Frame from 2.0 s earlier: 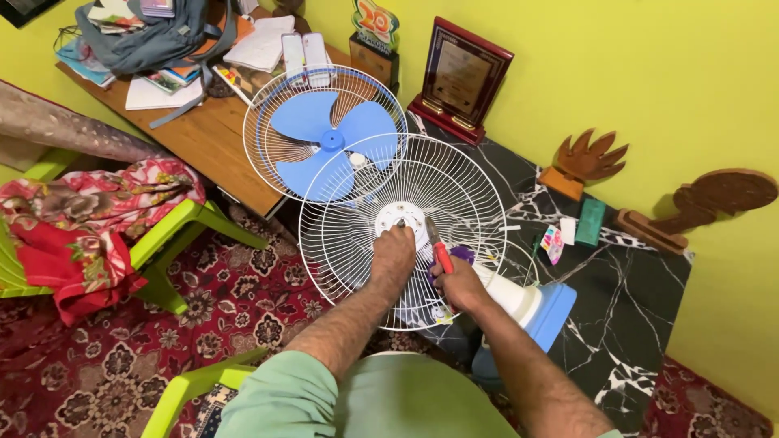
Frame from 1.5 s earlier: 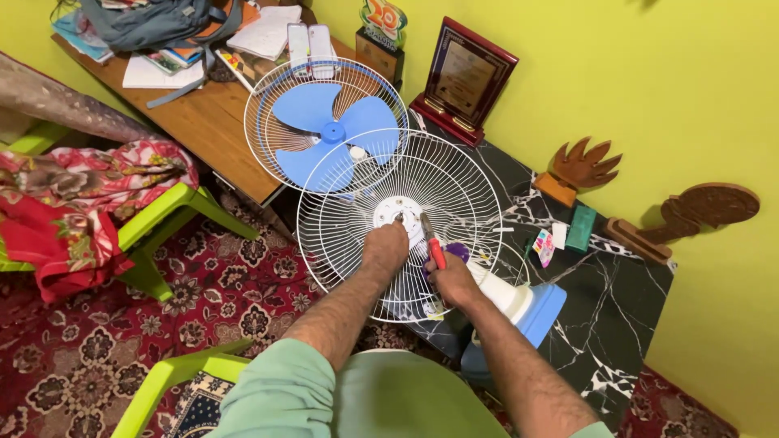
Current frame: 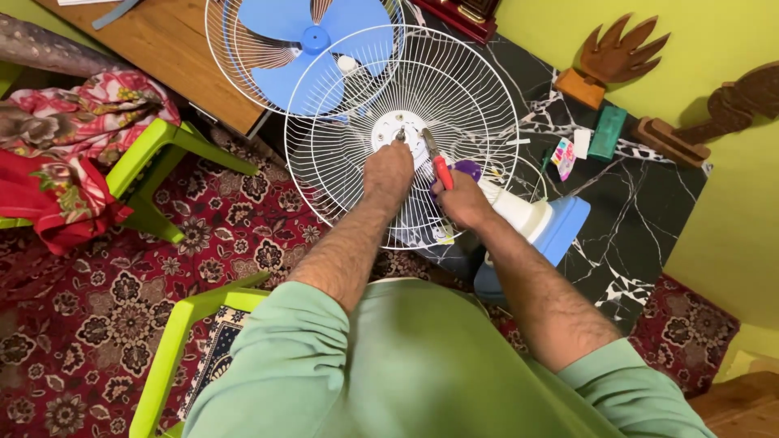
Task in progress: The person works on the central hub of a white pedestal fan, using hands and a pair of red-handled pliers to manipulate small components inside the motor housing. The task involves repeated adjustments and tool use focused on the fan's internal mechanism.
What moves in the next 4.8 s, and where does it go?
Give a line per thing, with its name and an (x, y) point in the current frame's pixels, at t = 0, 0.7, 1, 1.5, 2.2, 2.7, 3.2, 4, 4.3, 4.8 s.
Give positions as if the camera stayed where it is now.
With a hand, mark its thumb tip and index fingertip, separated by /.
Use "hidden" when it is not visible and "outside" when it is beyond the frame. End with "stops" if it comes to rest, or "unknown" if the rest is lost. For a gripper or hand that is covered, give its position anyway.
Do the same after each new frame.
red-handled pliers: (439, 167) (440, 166) (443, 165) (443, 167) (442, 164) (442, 161) (426, 155) (401, 149) (402, 154) (407, 152)
left hand: (401, 157)/(397, 155) (401, 159)/(396, 155) (403, 156)/(395, 152) (403, 154)/(398, 151) (403, 159)/(400, 155) (401, 165)/(397, 148) (396, 172)/(402, 151) (404, 177)/(406, 162) stops
right hand: (442, 195)/(437, 192) (443, 193)/(438, 191) (445, 193)/(439, 192) (445, 196)/(440, 192) (444, 196)/(440, 191) (449, 196)/(445, 191) (450, 170)/(447, 157) (419, 162)/(420, 140) (413, 167)/(418, 162) (422, 162)/(427, 146)

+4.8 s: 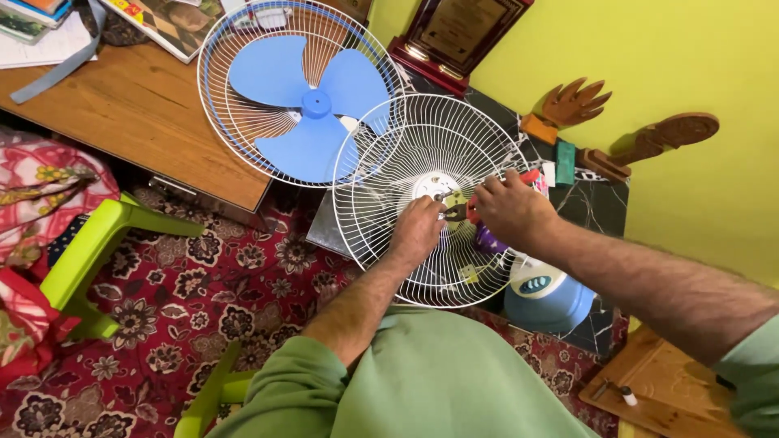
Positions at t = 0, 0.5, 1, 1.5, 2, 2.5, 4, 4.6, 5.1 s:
red-handled pliers: (472, 211) (471, 218) (475, 211) (476, 211) (481, 214) (491, 221) (472, 226) (464, 245) (454, 244)
left hand: (448, 227)/(443, 211) (445, 225)/(446, 212) (451, 227)/(447, 211) (451, 228)/(446, 211) (451, 226)/(446, 212) (444, 228)/(445, 209) (428, 209)/(438, 194) (437, 211)/(434, 203) (430, 214)/(437, 212)
right hand: (496, 220)/(490, 203) (496, 229)/(475, 224) (501, 223)/(494, 203) (499, 222)/(483, 200) (502, 225)/(492, 207) (512, 232)/(502, 213) (493, 263)/(482, 245) (469, 280)/(460, 262) (456, 283)/(450, 267)

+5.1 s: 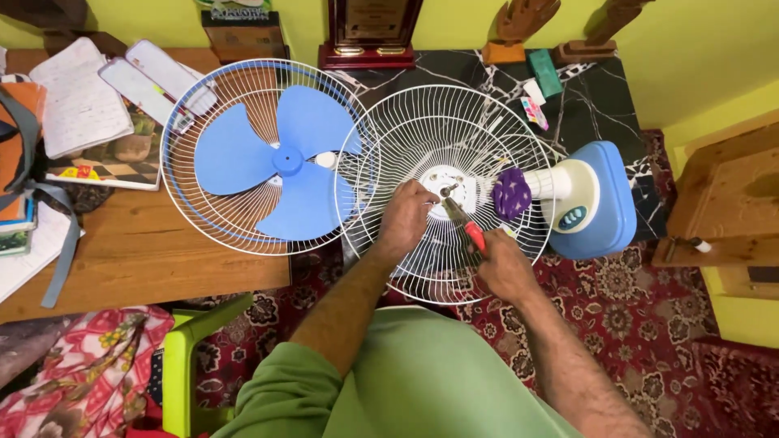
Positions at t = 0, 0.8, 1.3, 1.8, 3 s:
red-handled pliers: (470, 227) (473, 226) (477, 221) (478, 222) (457, 196)
right hand: (490, 265)/(476, 251) (497, 257)/(487, 233) (505, 252)/(494, 224) (507, 243)/(494, 221) (489, 214)/(482, 187)

